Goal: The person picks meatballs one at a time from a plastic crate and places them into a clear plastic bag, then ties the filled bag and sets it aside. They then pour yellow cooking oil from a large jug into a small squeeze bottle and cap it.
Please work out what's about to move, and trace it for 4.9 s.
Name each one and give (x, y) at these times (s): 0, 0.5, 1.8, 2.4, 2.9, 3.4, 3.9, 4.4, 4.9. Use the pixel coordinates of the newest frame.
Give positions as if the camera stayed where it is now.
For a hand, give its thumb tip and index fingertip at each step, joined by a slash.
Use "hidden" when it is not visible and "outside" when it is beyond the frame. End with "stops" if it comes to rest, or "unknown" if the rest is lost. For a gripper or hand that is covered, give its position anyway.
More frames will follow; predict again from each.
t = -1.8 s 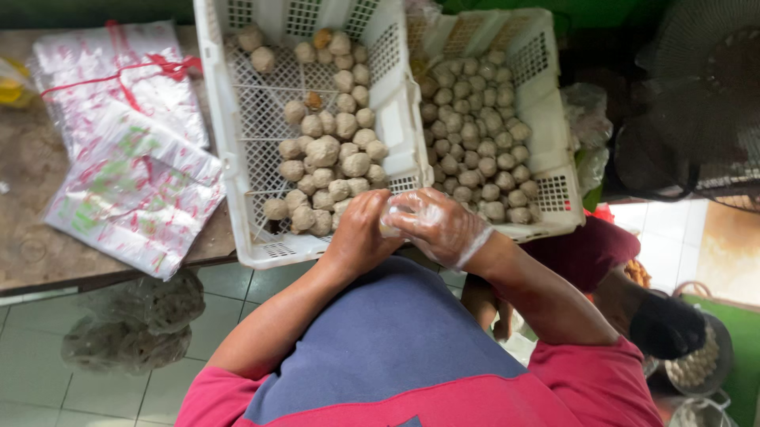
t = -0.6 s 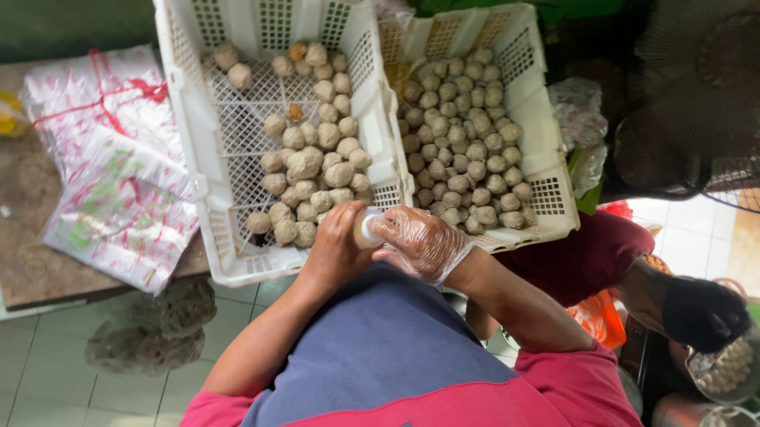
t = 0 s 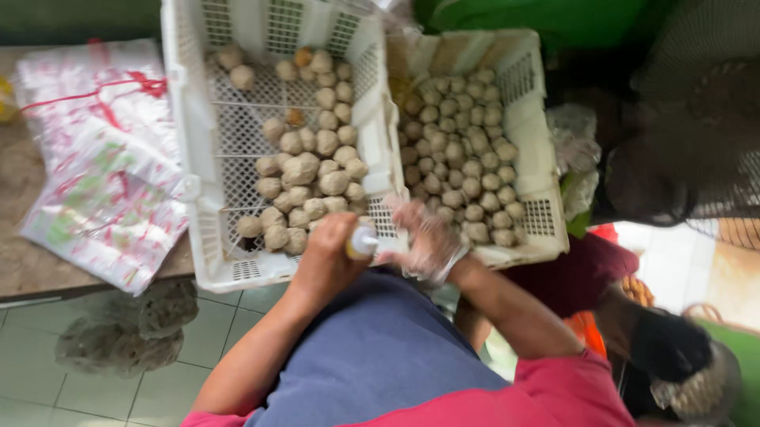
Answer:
small squeeze bottle of oil: (361, 242) (352, 240) (439, 249) (403, 160) (383, 124) (360, 67) (295, 62) (338, 185) (347, 209)
white plastic crate of large meatballs: (283, 142) (283, 142) (295, 148) (300, 147) (298, 135) (299, 138) (298, 140) (306, 129) (305, 135)
left hand: (368, 251)/(357, 218) (371, 247)/(349, 215) (224, 212)/(189, 187) (217, 206)/(199, 188) (217, 206)/(199, 187) (220, 205)/(200, 187) (214, 206)/(199, 191) (216, 208)/(200, 191) (291, 255)/(263, 213)
right hand: (387, 246)/(399, 204) (422, 154)/(444, 121) (441, 273)/(458, 229) (402, 193)/(417, 159) (395, 146)/(405, 109) (368, 99)/(380, 60) (311, 91)/(318, 51) (354, 207)/(346, 169) (327, 235)/(349, 186)

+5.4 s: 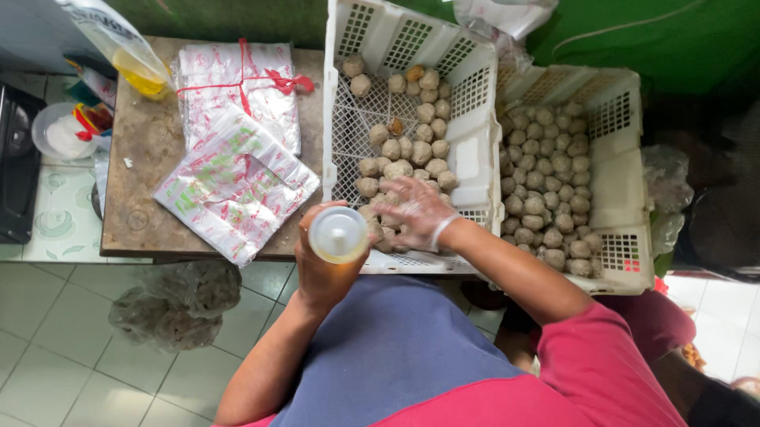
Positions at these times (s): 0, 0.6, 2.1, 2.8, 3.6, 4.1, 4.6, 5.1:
small squeeze bottle of oil: (338, 236) (332, 247) (329, 250) (327, 250) (319, 244) (328, 243) stops
orange-brown fried meatball: (428, 243) (428, 243) (428, 243) (428, 243) (428, 243) (413, 210) (389, 111) (389, 111)
orange-brown fried meatball: hidden hidden (367, 237) (367, 237) (367, 237) (367, 237) (374, 182) (380, 130)
left hand: (375, 238)/(333, 209) (366, 230)/(315, 212) stops
right hand: (386, 248)/(370, 206) (389, 152)/(400, 126) (401, 125)/(394, 103) (414, 126)/(414, 118) (436, 192)/(436, 191) (411, 222)/(407, 208) (371, 250)/(372, 244) (378, 150)/(375, 130)

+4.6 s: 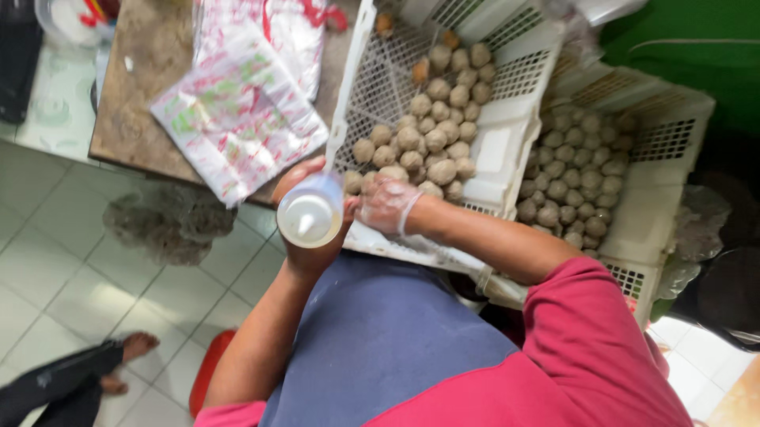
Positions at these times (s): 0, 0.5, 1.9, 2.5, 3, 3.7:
small squeeze bottle of oil: (312, 211) (315, 210) (314, 208) (312, 206) (282, 181) (134, 11)
orange-brown fried meatball: (386, 151) (407, 94) (426, 28) stops
left hand: (358, 201)/(304, 171) (358, 201)/(305, 173) (358, 201)/(306, 171) (356, 200)/(304, 172) (333, 184)/(296, 157) (177, 19)/outside
right hand: (367, 220)/(369, 214) (400, 116)/(403, 93) (416, 169)/(440, 137) (412, 175)/(437, 160) (443, 165)/(438, 128) (481, 242)/(494, 230)

